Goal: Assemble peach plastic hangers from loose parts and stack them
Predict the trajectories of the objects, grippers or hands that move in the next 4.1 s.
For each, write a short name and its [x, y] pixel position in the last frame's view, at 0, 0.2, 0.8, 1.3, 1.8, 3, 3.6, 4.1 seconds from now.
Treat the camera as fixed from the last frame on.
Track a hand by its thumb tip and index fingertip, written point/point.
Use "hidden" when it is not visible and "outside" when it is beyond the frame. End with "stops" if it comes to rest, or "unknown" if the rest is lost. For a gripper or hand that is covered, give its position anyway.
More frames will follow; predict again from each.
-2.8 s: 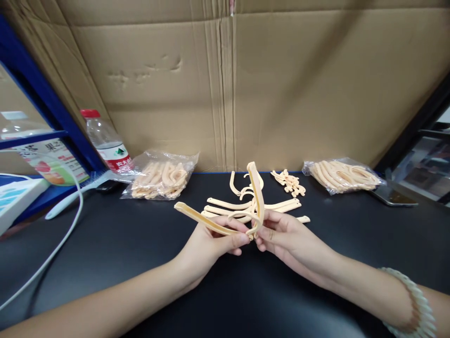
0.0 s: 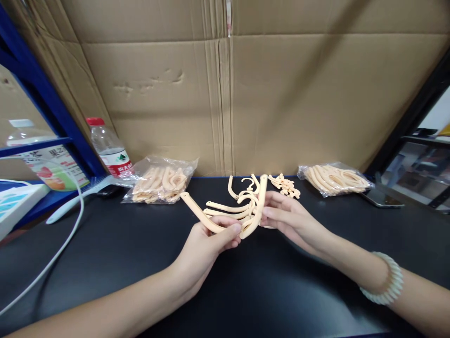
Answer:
peach plastic hanger: [240, 234] [238, 231] [257, 228] [255, 221] [251, 214] [250, 215] [251, 208] [252, 209]
left hand: [245, 227]/[241, 232] [243, 225]/[239, 229] [223, 211]/[210, 204] [212, 228]/[211, 231] [209, 220]/[209, 228] [239, 259]/[237, 214] [234, 243]/[238, 207] [227, 215]/[231, 196]
right hand: [261, 212]/[256, 204] [261, 208]/[260, 206] [295, 230]/[297, 224] [296, 231]/[294, 234] [293, 225]/[292, 228] [256, 248]/[255, 207] [256, 237]/[258, 199] [267, 193]/[259, 184]

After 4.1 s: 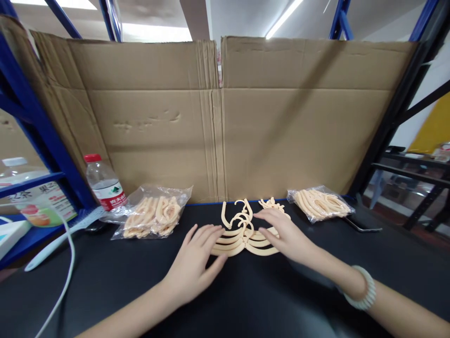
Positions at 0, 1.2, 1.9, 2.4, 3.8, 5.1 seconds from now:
peach hanger arm piece: [224, 216] [214, 204] [226, 257] [226, 256] [221, 260] [211, 262]
peach hanger hook: [240, 202] [240, 190] [255, 229] [261, 227] [257, 246] [240, 251]
left hand: [222, 253]/[226, 232] [219, 199]/[219, 202] [232, 245]/[227, 243] [229, 248]/[223, 246] [224, 261]/[222, 254] [239, 271]/[235, 264]
right hand: [259, 228]/[252, 217] [243, 191]/[243, 192] [259, 224]/[255, 228] [257, 230]/[266, 241] [247, 251]/[248, 255] [240, 263]/[242, 249]

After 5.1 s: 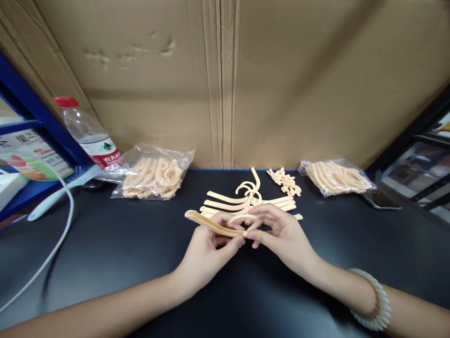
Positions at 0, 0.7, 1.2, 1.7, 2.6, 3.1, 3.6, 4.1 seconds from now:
peach hanger arm piece: [214, 227] [215, 232] [212, 226] [216, 227] [217, 232] [226, 235] [217, 232] [216, 228]
peach hanger hook: [245, 219] [241, 222] [228, 220] [232, 220] [231, 235] [236, 238] [233, 238] [237, 228]
peach hanger arm piece: [257, 179] [256, 177] [271, 172] [271, 212] [265, 219] [262, 228] [261, 220] [260, 226]
left hand: [246, 240]/[241, 232] [247, 244]/[242, 245] [247, 236]/[242, 237] [252, 238]/[248, 239] [250, 246]/[248, 244] [253, 247]/[246, 244] [252, 247]/[249, 245] [251, 243]/[245, 241]
right hand: [248, 232]/[250, 218] [252, 180]/[259, 182] [269, 181]/[268, 182] [262, 230]/[258, 224] [257, 239]/[246, 228] [260, 239]/[255, 243] [258, 239]/[248, 234] [256, 241]/[254, 245]

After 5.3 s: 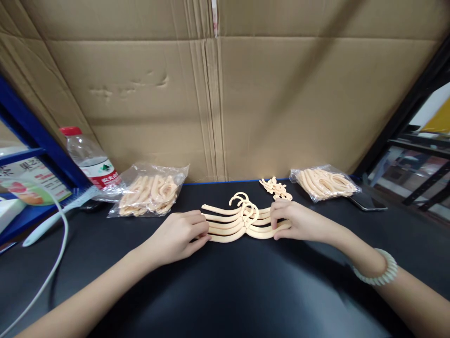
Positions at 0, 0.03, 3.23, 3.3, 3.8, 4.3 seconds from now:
peach hanger arm piece: [225, 238] [225, 238] [233, 249] stops
peach hanger hook: [250, 209] [250, 209] [257, 226] stops
peach hanger arm piece: [266, 234] [267, 234] [278, 253] stops
left hand: [209, 232]/[203, 240] [208, 232]/[202, 240] [232, 259]/[236, 262] stops

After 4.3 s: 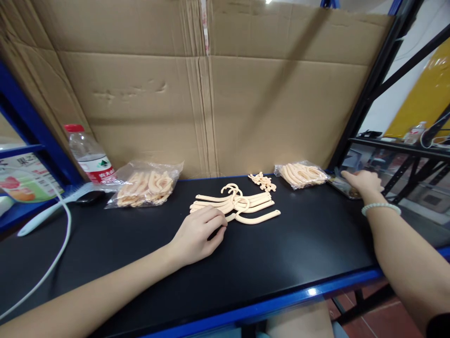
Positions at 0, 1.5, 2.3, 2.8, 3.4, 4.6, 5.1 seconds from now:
peach hanger arm piece: [225, 220] [221, 210] [220, 210] [219, 208] stops
peach hanger hook: [243, 201] [238, 192] [230, 192] [231, 191] [230, 191] [233, 189] [233, 189]
peach hanger arm piece: [259, 220] [249, 208] [247, 204] [247, 205] [248, 205] [258, 205] [258, 205]
left hand: [223, 227]/[227, 229] [213, 212]/[220, 204] [210, 209]/[213, 209] [210, 208]/[210, 207] [207, 212]/[209, 210] unknown

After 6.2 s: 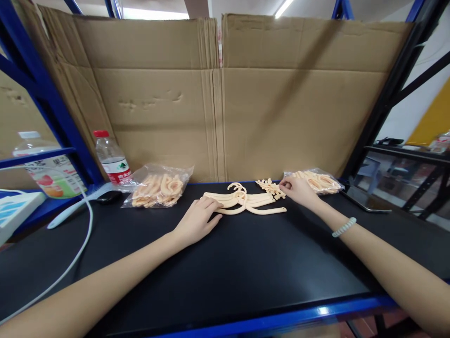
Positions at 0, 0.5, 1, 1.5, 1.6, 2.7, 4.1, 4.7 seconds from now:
peach hanger arm piece: [227, 211] [227, 217] [225, 214] [222, 206] [219, 202] [213, 196] stops
peach hanger hook: [242, 195] [241, 196] [241, 189] [243, 177] [234, 169] [220, 169] [221, 171] [220, 164]
peach hanger arm piece: [266, 211] [264, 212] [264, 213] [260, 214] [256, 205] [248, 194] stops
left hand: [219, 216]/[224, 210] [223, 217]/[226, 217] [220, 215]/[222, 216] [217, 211]/[217, 209] [214, 206]/[217, 201] [207, 202]/[211, 200] stops
right hand: [281, 186]/[280, 189] [280, 198]/[275, 197] [278, 193]/[276, 195] [283, 177]/[281, 178] [282, 175]/[280, 176] [268, 189]/[271, 188] [262, 193]/[270, 191] [264, 189]/[269, 187]

